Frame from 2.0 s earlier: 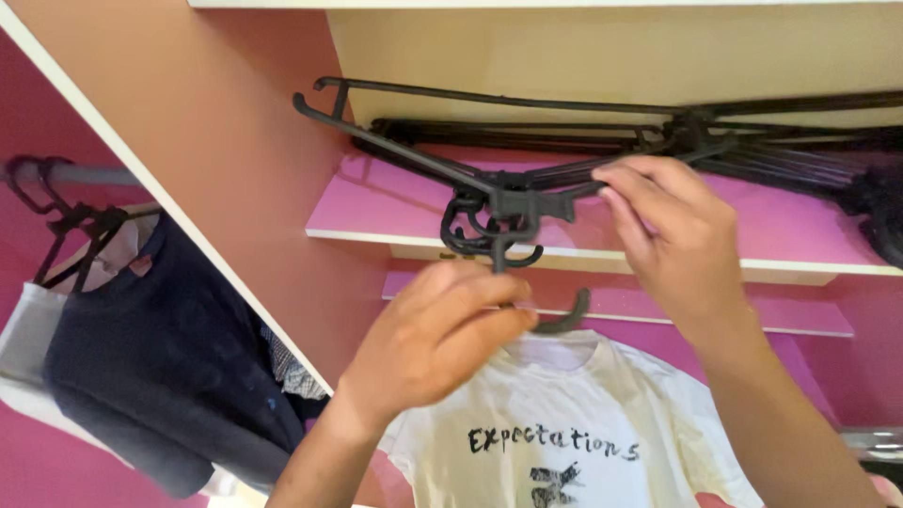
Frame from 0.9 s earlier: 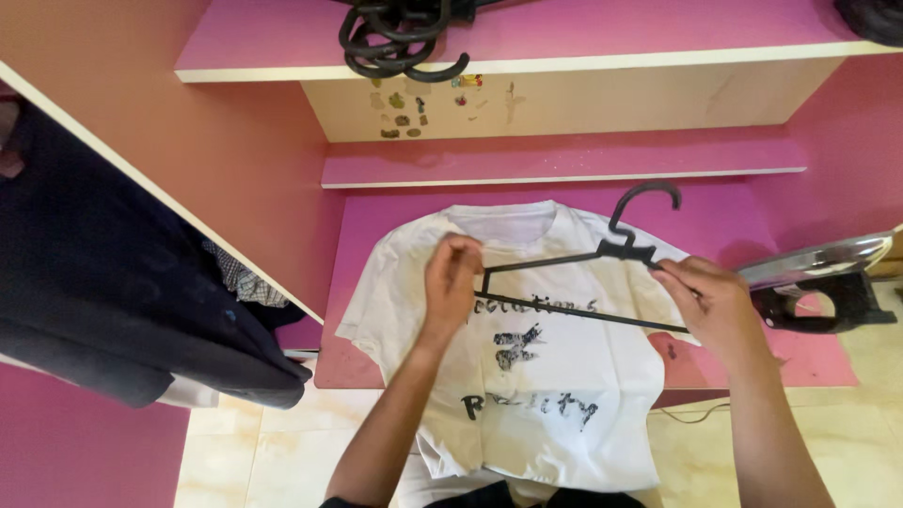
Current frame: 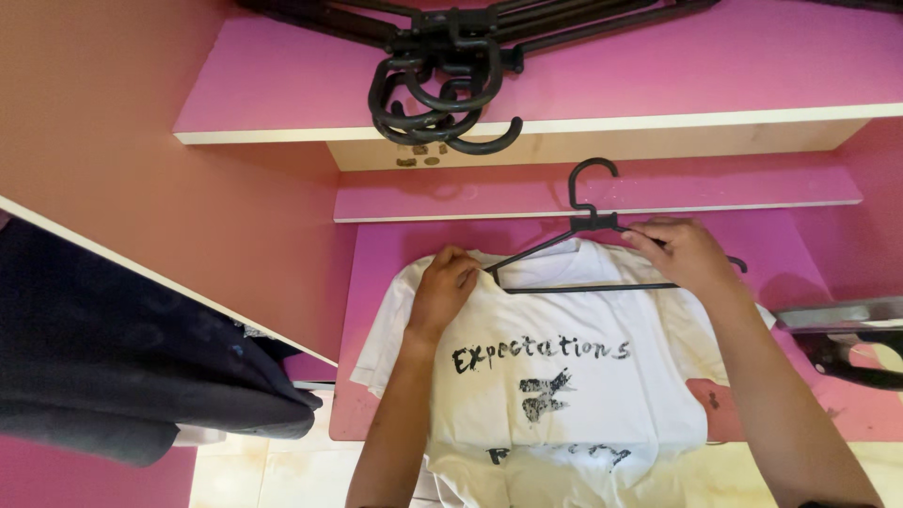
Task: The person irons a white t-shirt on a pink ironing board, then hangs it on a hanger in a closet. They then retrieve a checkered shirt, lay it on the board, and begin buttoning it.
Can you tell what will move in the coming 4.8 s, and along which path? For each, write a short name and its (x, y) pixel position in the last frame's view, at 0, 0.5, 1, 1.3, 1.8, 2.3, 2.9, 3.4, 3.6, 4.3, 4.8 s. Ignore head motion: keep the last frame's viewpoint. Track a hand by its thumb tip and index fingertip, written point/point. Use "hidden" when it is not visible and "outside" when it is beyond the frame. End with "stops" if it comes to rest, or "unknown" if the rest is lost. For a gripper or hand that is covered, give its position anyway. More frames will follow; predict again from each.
black plastic hanger: (593, 230) (520, 241) (505, 284) (475, 246) (487, 259) (484, 266) (513, 244) (542, 254) (545, 246) (584, 259) (629, 244)
white printed t-shirt: (543, 381) (541, 382) (537, 380) (534, 380) (529, 390) (532, 393) (535, 392) (536, 392) (539, 390) (548, 407) (568, 422)
left hand: (478, 274)/(478, 267) (492, 260)/(483, 236) (504, 290)/(495, 293) (474, 253)/(467, 267) (478, 266)/(464, 280) (478, 275)/(466, 290) (503, 245)/(500, 253) (534, 261)/(532, 261) (526, 271)/(526, 250) (478, 287)/(480, 272) (488, 304)/(485, 259)
right hand: (628, 236)/(631, 225) (552, 250)/(550, 241) (560, 272)/(547, 265) (600, 270)/(594, 255) (629, 282)/(631, 269) (600, 294)/(597, 280) (598, 297)/(601, 273) (598, 287)/(601, 264) (611, 268)/(611, 252) (639, 294)/(631, 264) (670, 265)/(672, 239)

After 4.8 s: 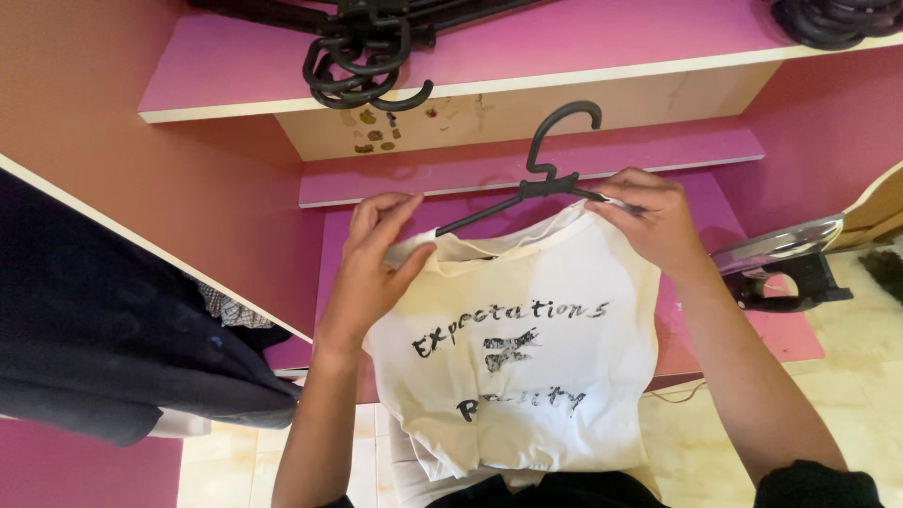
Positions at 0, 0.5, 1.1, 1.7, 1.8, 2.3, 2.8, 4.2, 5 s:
black plastic hanger: (547, 189) (510, 183) (519, 182) (512, 175) (512, 175) (531, 184) (527, 184) (462, 187) (631, 7)
white printed t-shirt: (511, 349) (497, 353) (503, 353) (503, 348) (505, 347) (514, 353) (514, 355) (493, 369) (504, 298)
left hand: (430, 248)/(421, 206) (401, 227)/(400, 208) (401, 237)/(398, 217) (422, 221)/(422, 197) (426, 223)/(426, 201) (413, 236)/(413, 221) (441, 232)/(440, 212) (349, 280)/(339, 252) (414, 374)/(395, 322)
right hand: (592, 210)/(590, 187) (593, 218)/(586, 193) (604, 215)/(600, 197) (622, 210)/(617, 194) (623, 210)/(616, 196) (606, 214)/(606, 204) (613, 208)/(610, 196) (633, 196)/(630, 181) (725, 120)/(717, 120)

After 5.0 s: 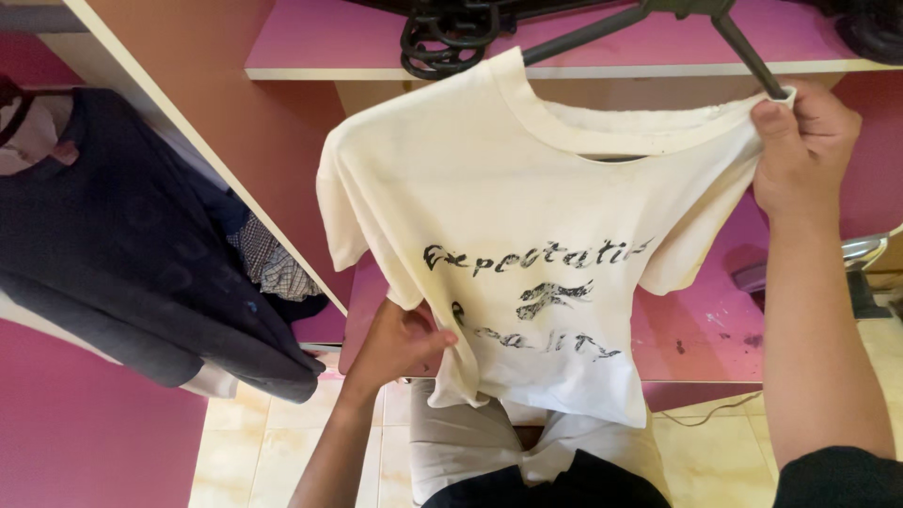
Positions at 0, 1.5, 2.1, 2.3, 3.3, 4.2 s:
black plastic hanger: (684, 11) (263, 279) outside outside outside outside
white printed t-shirt: (543, 268) (371, 392) (120, 385) (121, 343) (107, 253) (55, 271)
brown and white checkered shirt: (271, 257) (271, 257) (271, 257) (271, 257) (271, 257) (293, 241)
left hand: (451, 335)/(436, 287) (200, 397)/(196, 376) outside outside (21, 244)/outside (270, 287)/(271, 276)
right hand: (765, 113)/(756, 117) (445, 267)/(430, 228) (224, 307)/(198, 247) (218, 277)/(225, 210) (245, 324)/(225, 278) (277, 300)/(284, 245)

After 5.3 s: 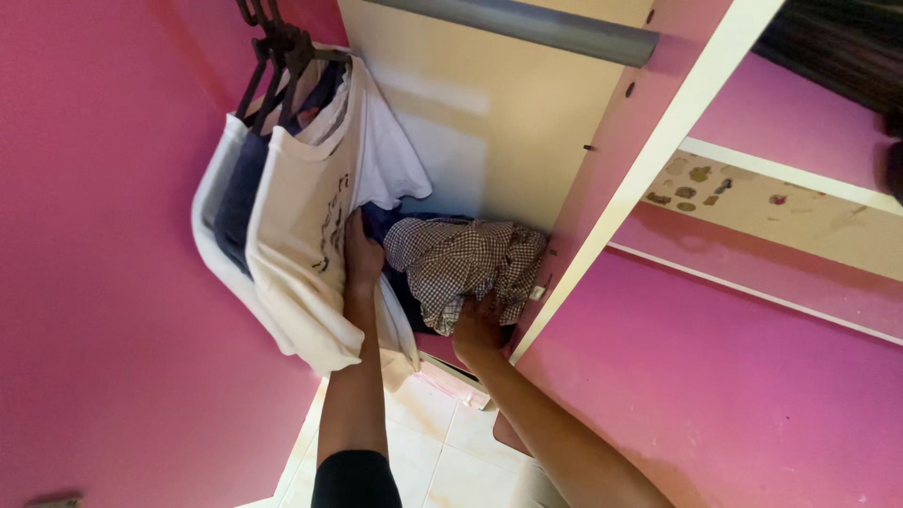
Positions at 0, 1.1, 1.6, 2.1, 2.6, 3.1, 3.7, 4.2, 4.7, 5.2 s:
brown and white checkered shirt: (466, 265) (453, 283) (445, 247) (444, 219) (589, 394) (688, 410) (650, 437) (657, 441) (688, 445) (726, 467)
left hand: (371, 236)/(363, 206) (379, 250)/(378, 256) (444, 322)/(414, 300) (413, 270)/(399, 246) (420, 294)/(411, 273) (444, 334)/(443, 320) (593, 390)/(567, 362) (699, 486)/(669, 449) (788, 492)/(768, 433) (622, 442)/(628, 393)
right hand: (465, 315)/(470, 284) (429, 376)/(444, 333) (466, 248)/(464, 217) (474, 254)/(508, 239) (624, 412)/(642, 398) (804, 367)/(817, 350) (812, 458)/(800, 414) (726, 484)/(731, 428) (845, 487)/(833, 456) (830, 501)/(851, 460)

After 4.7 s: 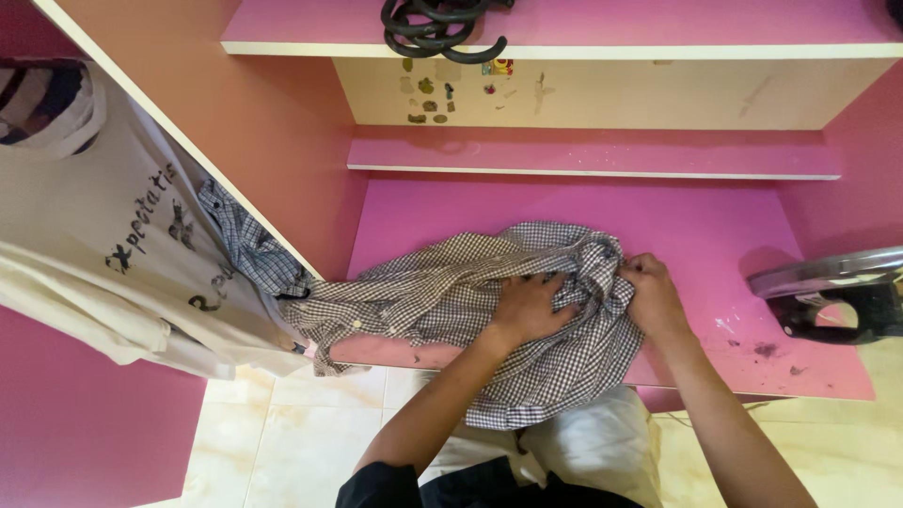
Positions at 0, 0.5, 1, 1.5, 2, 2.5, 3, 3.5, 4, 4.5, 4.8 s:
brown and white checkered shirt: (508, 310) (522, 313) (539, 331) (600, 349) (547, 288) (527, 268) (541, 275) (537, 315) stops
left hand: (576, 311)/(562, 274) (434, 328)/(421, 287) (504, 354)/(504, 336) (597, 327)/(608, 328) (445, 221)/(451, 216) (438, 225)/(431, 193) (515, 249)/(513, 201) (508, 245)/(505, 193) (483, 361)/(480, 271) (402, 245)/(382, 216) (409, 222)/(401, 208)
right hand: (629, 291)/(614, 270) (623, 306)/(633, 268) (614, 304)/(625, 263) (658, 288)/(667, 249) (687, 273)/(682, 241) (629, 242)/(634, 221) (573, 340)/(564, 329) (613, 392)/(593, 358) (576, 316)/(605, 270) (681, 263)/(726, 234) (674, 214)/(672, 221)

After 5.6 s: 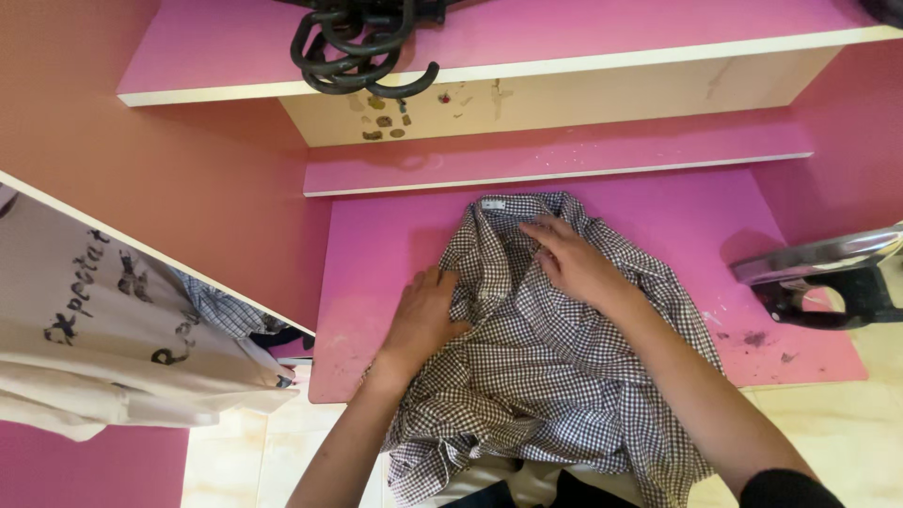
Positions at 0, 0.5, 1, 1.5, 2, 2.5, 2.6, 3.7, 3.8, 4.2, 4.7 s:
brown and white checkered shirt: (536, 346) (550, 333) (556, 329) (557, 335) (553, 342) stops
left hand: (469, 326)/(460, 278) (512, 228)/(495, 226) (516, 258)/(516, 240) (516, 256)/(509, 241) (503, 246)/(503, 232) (518, 249)/(510, 234) (517, 247)/(509, 233) (525, 245)/(514, 239) (526, 247)/(516, 240) (524, 251)/(516, 242) (525, 250)/(529, 242)
right hand: (542, 262)/(524, 231) (551, 224)/(541, 214) (543, 236)/(584, 206) (570, 227)/(569, 224) (561, 233)/(559, 224) (539, 240)/(535, 235) (539, 238)/(536, 233) (542, 242)/(544, 235) (539, 247)/(542, 239) (534, 254)/(534, 249) (536, 258)/(540, 253)

